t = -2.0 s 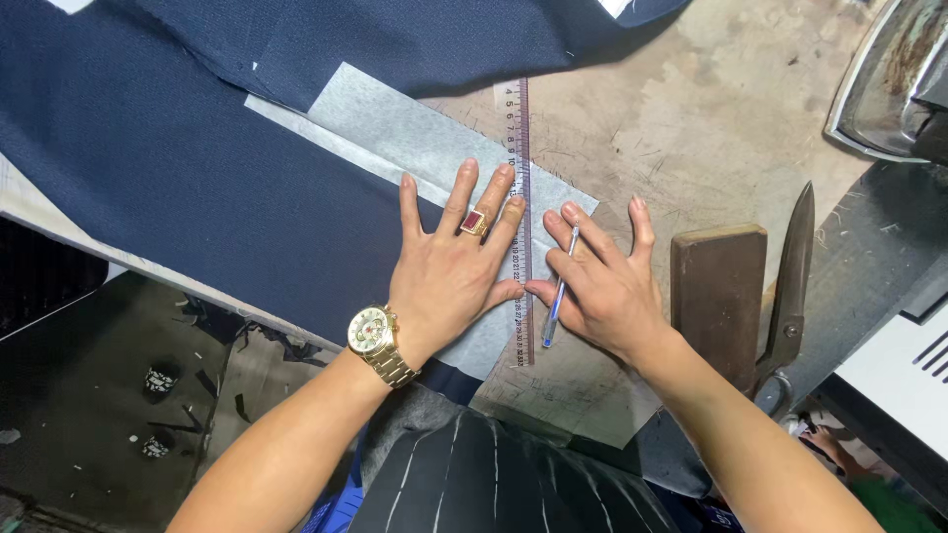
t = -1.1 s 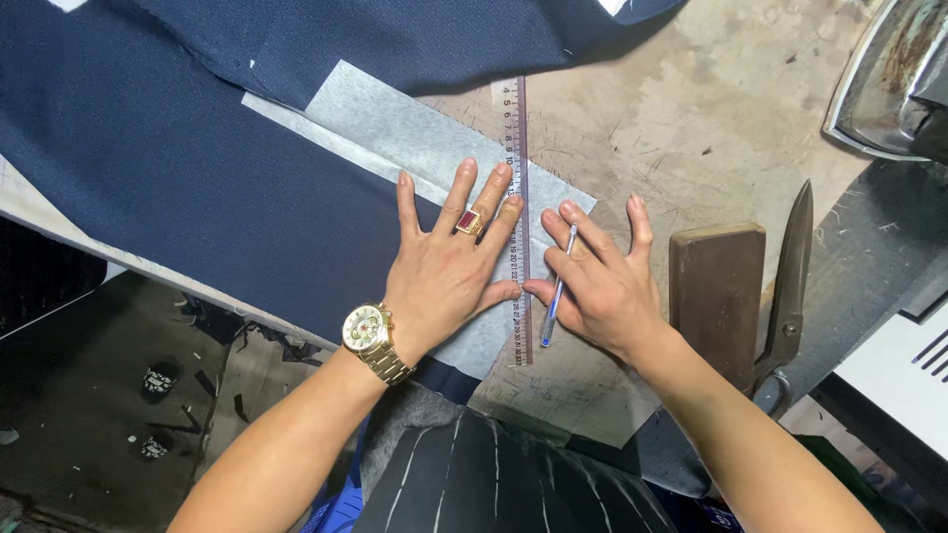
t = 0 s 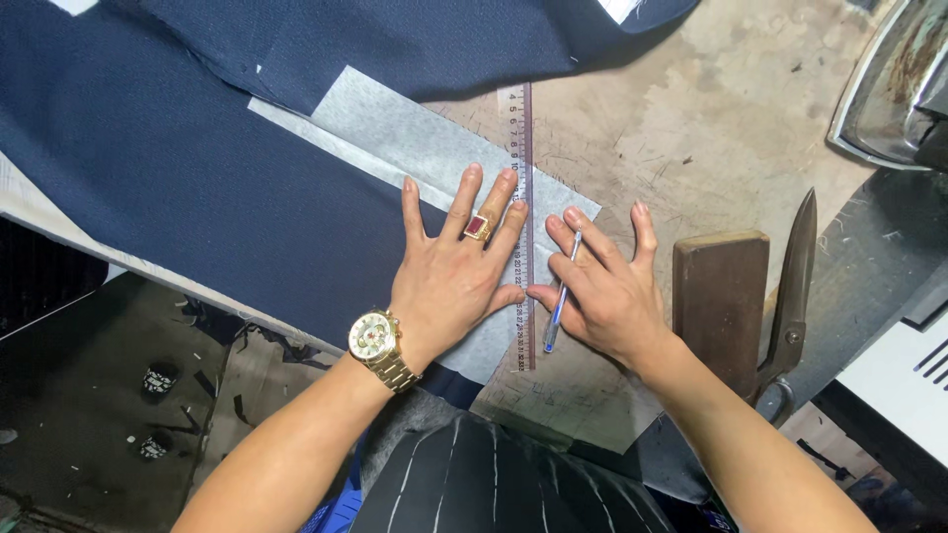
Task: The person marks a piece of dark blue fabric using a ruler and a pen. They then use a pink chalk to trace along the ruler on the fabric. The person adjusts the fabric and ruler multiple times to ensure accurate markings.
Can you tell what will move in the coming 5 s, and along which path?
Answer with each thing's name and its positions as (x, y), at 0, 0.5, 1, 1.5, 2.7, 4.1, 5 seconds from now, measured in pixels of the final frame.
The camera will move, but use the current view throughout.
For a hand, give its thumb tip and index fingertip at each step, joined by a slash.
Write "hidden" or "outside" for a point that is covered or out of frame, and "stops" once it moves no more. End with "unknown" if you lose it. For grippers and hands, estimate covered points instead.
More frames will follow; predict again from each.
blue ballpoint pen: (561, 292) (563, 294) (563, 290) (563, 290) (586, 290) (601, 226) (760, 78)
right hand: (527, 287)/(547, 262) (526, 286)/(547, 262) (524, 290)/(548, 265) (526, 291)/(548, 267) (551, 287)/(542, 269) (549, 248)/(555, 260) (524, 266)/(526, 179)

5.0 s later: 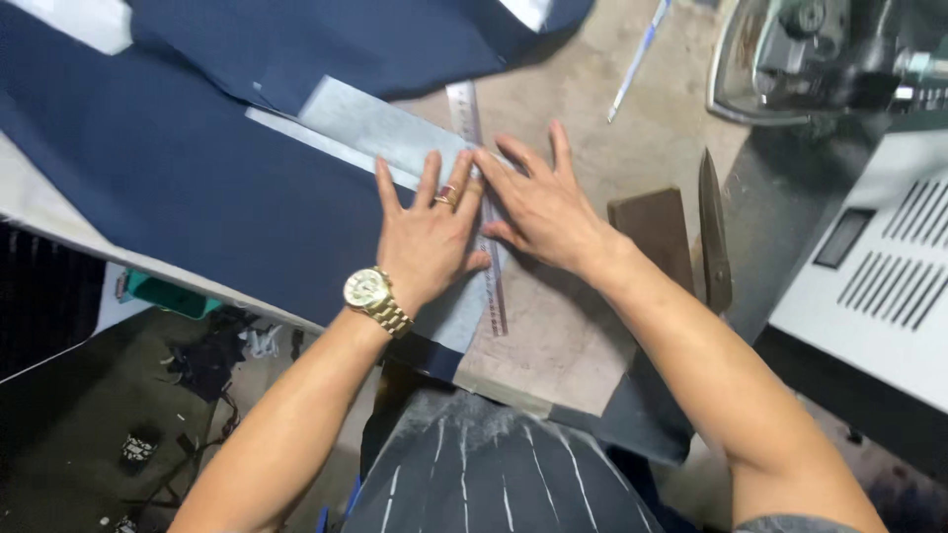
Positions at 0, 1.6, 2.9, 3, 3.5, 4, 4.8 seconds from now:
pink tailor's chalk: hidden hidden (554, 339) (554, 339) (560, 270) (540, 215) (529, 228)
left hand: (487, 262)/(482, 177) outside (499, 265)/(492, 218) (495, 262)/(487, 214) (501, 265)/(490, 217) (496, 267)/(513, 183) (497, 265)/(493, 211)
right hand: (485, 228)/(476, 149) (492, 194)/(472, 151) (515, 249)/(505, 196) (544, 304)/(547, 267) (541, 270)/(551, 263) (541, 206)/(533, 217) (525, 218)/(519, 227)

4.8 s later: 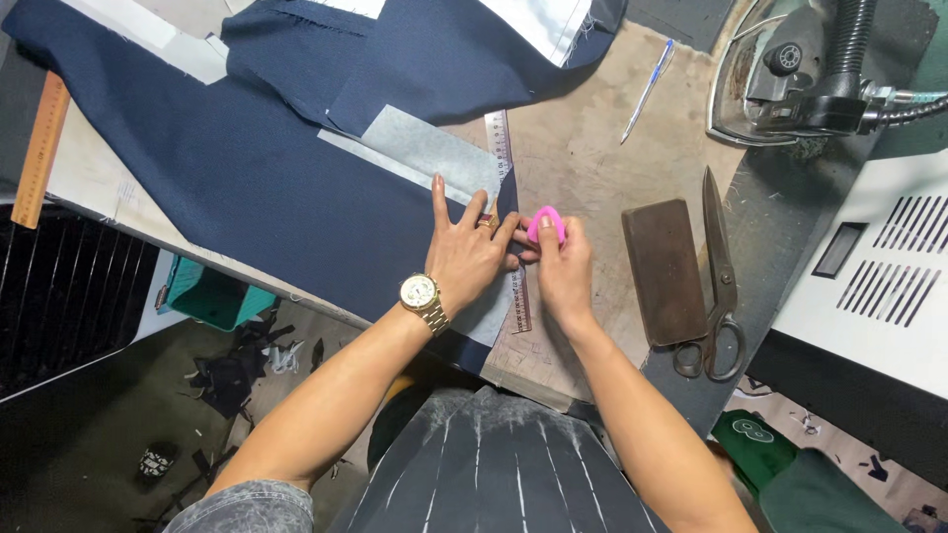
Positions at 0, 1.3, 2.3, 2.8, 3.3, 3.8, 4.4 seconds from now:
clear plastic ruler: (511, 219) (511, 219) (494, 227) (475, 228) (477, 220) (492, 219) (494, 218)
blue ballpoint pen: (646, 92) (646, 92) (646, 92) (646, 92) (656, 137) (546, 268) (540, 253)
pink tailor's chalk: (547, 227) (533, 200) (597, 349) (608, 352) stops
left hand: (517, 261)/(515, 214) (519, 261)/(514, 212) (494, 280)/(505, 223) (475, 255)/(490, 217) (454, 240)/(496, 215) (464, 232)/(512, 214) (465, 228)/(513, 213)
right hand: (544, 216)/(538, 226) (532, 196)/(527, 196) (599, 350)/(607, 337) (628, 189)/(630, 189) (611, 137)/(594, 156) (534, 237)/(539, 236) (533, 229)/(538, 223)

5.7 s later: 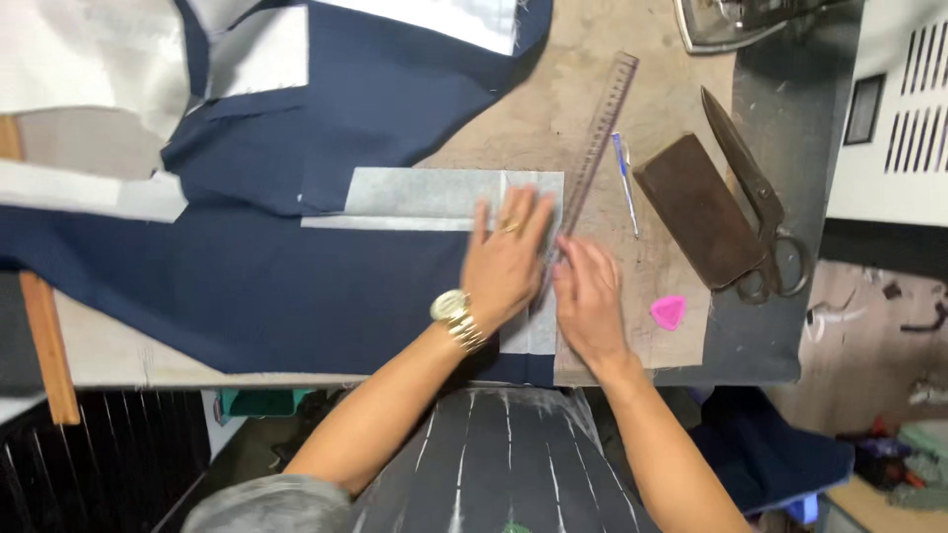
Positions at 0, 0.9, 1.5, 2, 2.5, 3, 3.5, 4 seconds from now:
clear plastic ruler: (591, 163) (622, 182) (622, 182) (622, 182) (583, 249) (582, 304) (498, 223) (525, 235)
pink tailor's chalk: (668, 311) (668, 311) (668, 311) (668, 311) (668, 311) (668, 311) (674, 313) (601, 306)
dark blue fabric piece: (289, 278) (277, 268) (299, 127) (348, 134) stops
left hand: (534, 254)/(549, 196) (261, 353)/(300, 316) (428, 127)/(452, 122) (511, 221)/(544, 190) (533, 228)/(563, 195) (578, 326)/(599, 334) (508, 232)/(500, 215) (531, 255)/(544, 232)
right hand: (556, 263)/(557, 238) (529, 318)/(536, 295) (471, 285)/(490, 261) (493, 269)/(512, 256) (564, 348)/(582, 340) (553, 398)/(544, 408) (667, 324)/(699, 315) (604, 305)/(598, 294)

